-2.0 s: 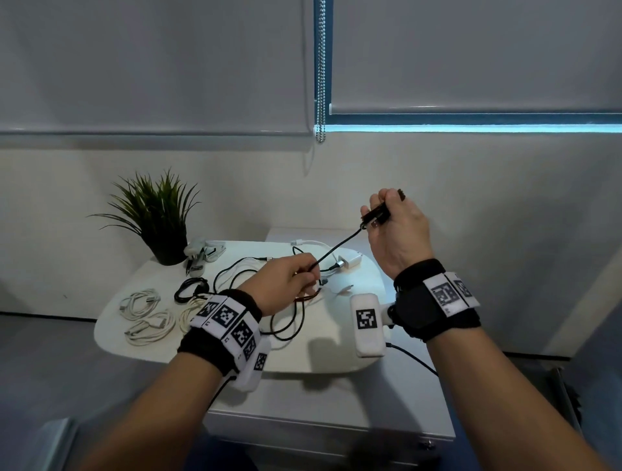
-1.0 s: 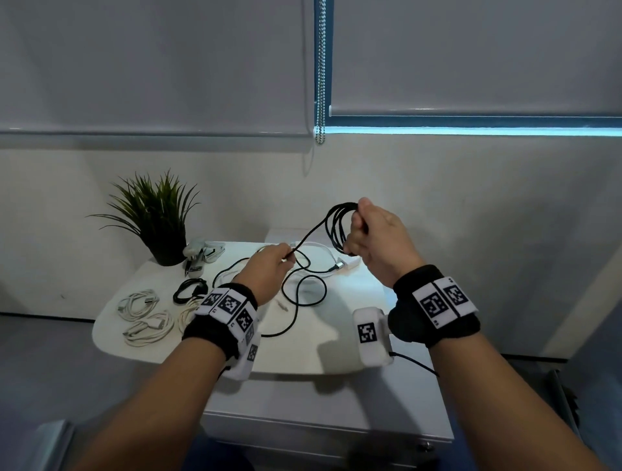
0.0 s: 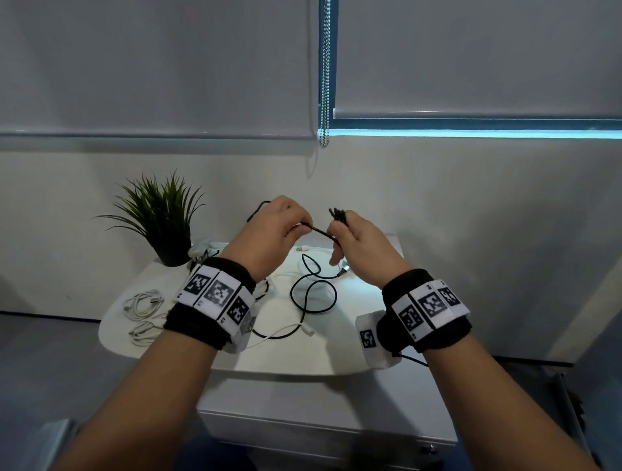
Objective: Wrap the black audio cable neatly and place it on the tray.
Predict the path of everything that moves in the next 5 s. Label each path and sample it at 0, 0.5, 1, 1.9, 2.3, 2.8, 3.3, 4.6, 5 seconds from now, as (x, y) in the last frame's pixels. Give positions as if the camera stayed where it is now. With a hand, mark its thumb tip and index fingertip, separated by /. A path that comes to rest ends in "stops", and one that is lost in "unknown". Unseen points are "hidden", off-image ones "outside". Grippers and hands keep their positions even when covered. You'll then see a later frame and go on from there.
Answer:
black cable: (336, 219) (331, 243) (324, 256) (329, 274) (337, 259) (327, 272) (323, 271) (320, 259) (333, 245)
left hand: (306, 223)/(309, 223) (310, 219)/(323, 233) (312, 224)/(310, 252) (303, 280)/(315, 273) (294, 294)/(300, 301) (294, 263)/(311, 271) (327, 293)/(321, 289) (282, 257)/(277, 259) (307, 269)/(317, 262)
right hand: (334, 222)/(332, 235) (335, 217)/(343, 229) (334, 235)/(323, 239) (345, 254)/(333, 258) (359, 247)/(347, 251) (344, 265)/(337, 277) (343, 265)/(337, 278) (341, 255)/(331, 258) (352, 244)/(344, 245)

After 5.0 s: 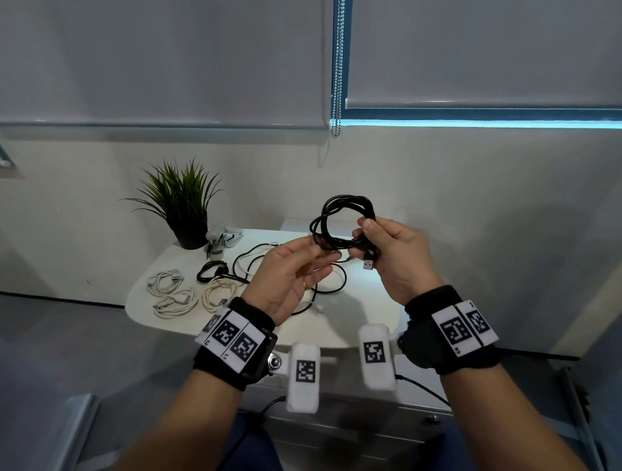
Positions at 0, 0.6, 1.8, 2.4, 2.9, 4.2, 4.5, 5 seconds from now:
black cable: (345, 222) (337, 236) (320, 244) (318, 245) (314, 259) (312, 271) (313, 270) (320, 275)
left hand: (321, 245)/(330, 238) (341, 275)/(335, 257) (326, 262)/(325, 250) (325, 259)/(327, 255) (327, 264)/(325, 268) (331, 280)/(321, 272) (329, 277)/(323, 273) (337, 286)/(334, 273)
right hand: (363, 222)/(356, 222) (352, 231)/(346, 232) (338, 243)/(328, 242) (337, 245)/(333, 251) (336, 253)/(328, 257) (333, 264)/(338, 269) (333, 261)/(336, 267) (338, 263)/(338, 269)

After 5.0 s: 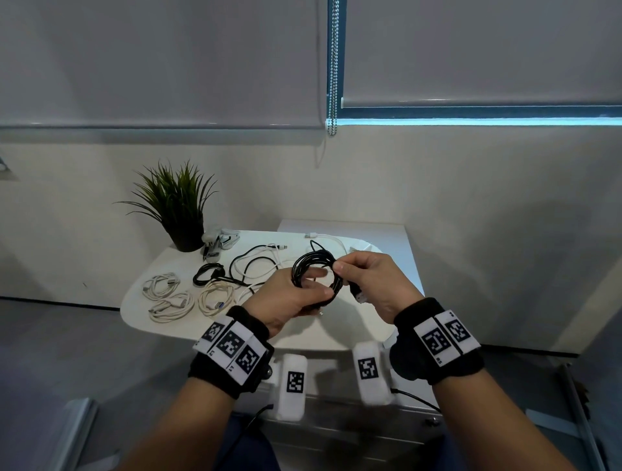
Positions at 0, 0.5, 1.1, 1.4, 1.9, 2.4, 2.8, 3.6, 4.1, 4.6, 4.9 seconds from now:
black cable: (317, 277) (311, 285) (318, 275) (319, 273) (318, 269) (325, 252) (328, 252) (320, 244) (317, 252) (317, 255) (322, 256)
left hand: (334, 288)/(330, 275) (298, 260)/(306, 266) (298, 253)/(307, 256) (302, 251)/(310, 256) (300, 247)/(310, 247) (336, 286)/(327, 276) (327, 302)/(324, 289) (325, 263)/(322, 256) (326, 275)/(328, 260) (316, 261)/(312, 253) (322, 269)/(320, 258)
right hand: (334, 265)/(334, 271) (335, 267)/(327, 270) (327, 259)/(332, 262) (328, 258)/(331, 268) (329, 263)/(334, 256) (338, 249)/(348, 245) (343, 245)/(353, 241) (336, 246)/(346, 243) (332, 254)/(340, 249) (331, 254)/(343, 252) (335, 255)/(346, 253)

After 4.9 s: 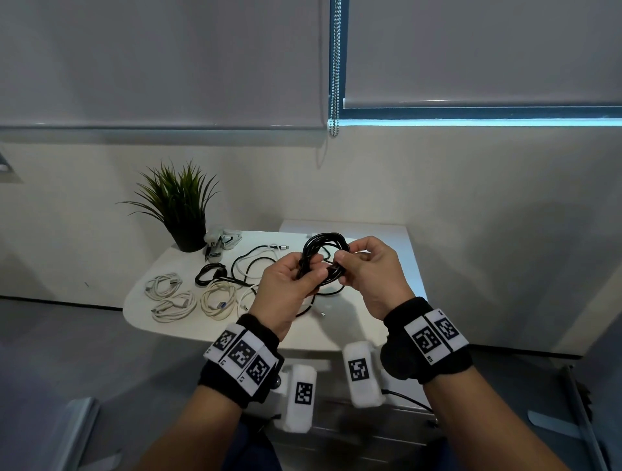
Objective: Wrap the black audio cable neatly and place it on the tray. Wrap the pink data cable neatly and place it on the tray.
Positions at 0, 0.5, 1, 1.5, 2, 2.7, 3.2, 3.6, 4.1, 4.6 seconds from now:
black cable: (325, 256) (319, 256) (316, 268) (314, 273) (308, 275) (264, 316) (241, 319) (243, 319) (252, 317) (256, 313)
pink data cable: (256, 268) (256, 268) (256, 268) (256, 268) (256, 268) (256, 268) (256, 268) (258, 277) (274, 271) (307, 234)
left hand: (324, 270)/(322, 258) (332, 271)/(322, 265) (328, 276)/(327, 275) (322, 275)/(319, 275) (315, 275)/(307, 276) (225, 319)/(227, 308) (203, 314)/(212, 312) (242, 341)/(237, 323) (253, 335)/(245, 322) (257, 288)/(255, 284)
right hand: (337, 255)/(348, 254) (331, 253)/(343, 252) (329, 264)/(343, 262) (326, 267)/(333, 264) (321, 274)/(326, 267) (277, 311)/(283, 304) (249, 310)/(257, 304) (267, 309)/(264, 308) (297, 299)/(298, 305) (334, 232)/(329, 237)

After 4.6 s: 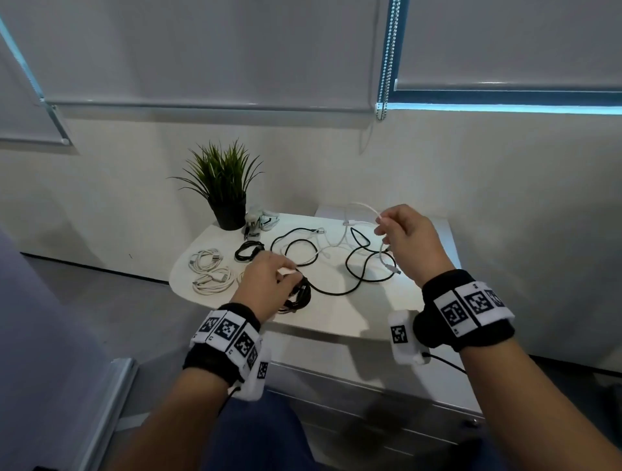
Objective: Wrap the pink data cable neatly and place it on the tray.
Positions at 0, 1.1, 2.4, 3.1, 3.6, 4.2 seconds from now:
black cable: (296, 293) hidden hidden hidden hidden (311, 295)
pink data cable: (356, 218) (376, 226) (424, 230) (403, 219) (432, 219) (377, 232)
left hand: (299, 270)/(296, 265) (356, 220)/(360, 222) (388, 247)/(387, 248) (369, 223)/(377, 222) (378, 259)/(384, 258) (360, 211)/(368, 210)
right hand: (382, 218)/(377, 223) (384, 263)/(382, 267) (427, 211)/(421, 195) (426, 198)/(422, 222) (450, 188)/(438, 185) (385, 240)/(394, 266)

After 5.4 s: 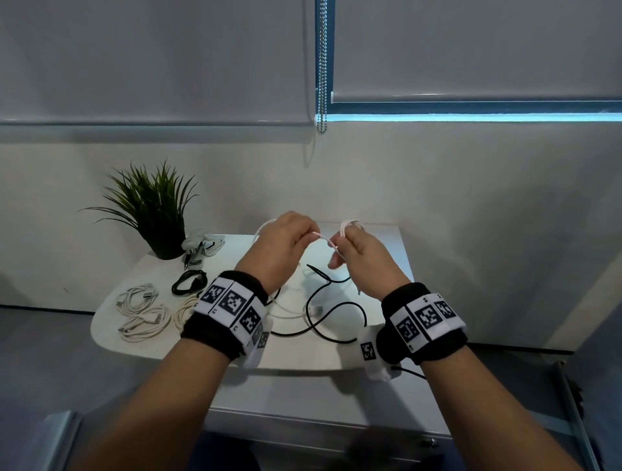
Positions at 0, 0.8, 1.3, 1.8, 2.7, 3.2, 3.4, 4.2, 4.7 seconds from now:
pink data cable: (342, 234) (360, 227) (310, 261) (314, 264) (325, 247) (311, 267) (314, 261) (324, 249) (317, 247)
left hand: (316, 232)/(315, 238) (322, 275)/(332, 271) (299, 256)/(305, 263) (290, 238)/(305, 259) (282, 263)/(289, 271) (278, 250)/(293, 256) (298, 249)/(307, 254) (322, 310)/(314, 304) (285, 254)/(286, 256)
right hand: (340, 235)/(332, 249) (370, 193)/(357, 197) (312, 252)/(309, 277) (320, 237)/(315, 263) (342, 237)/(333, 247) (327, 256)/(322, 268) (329, 250)/(323, 261) (339, 236)/(334, 251) (333, 242)/(325, 251)

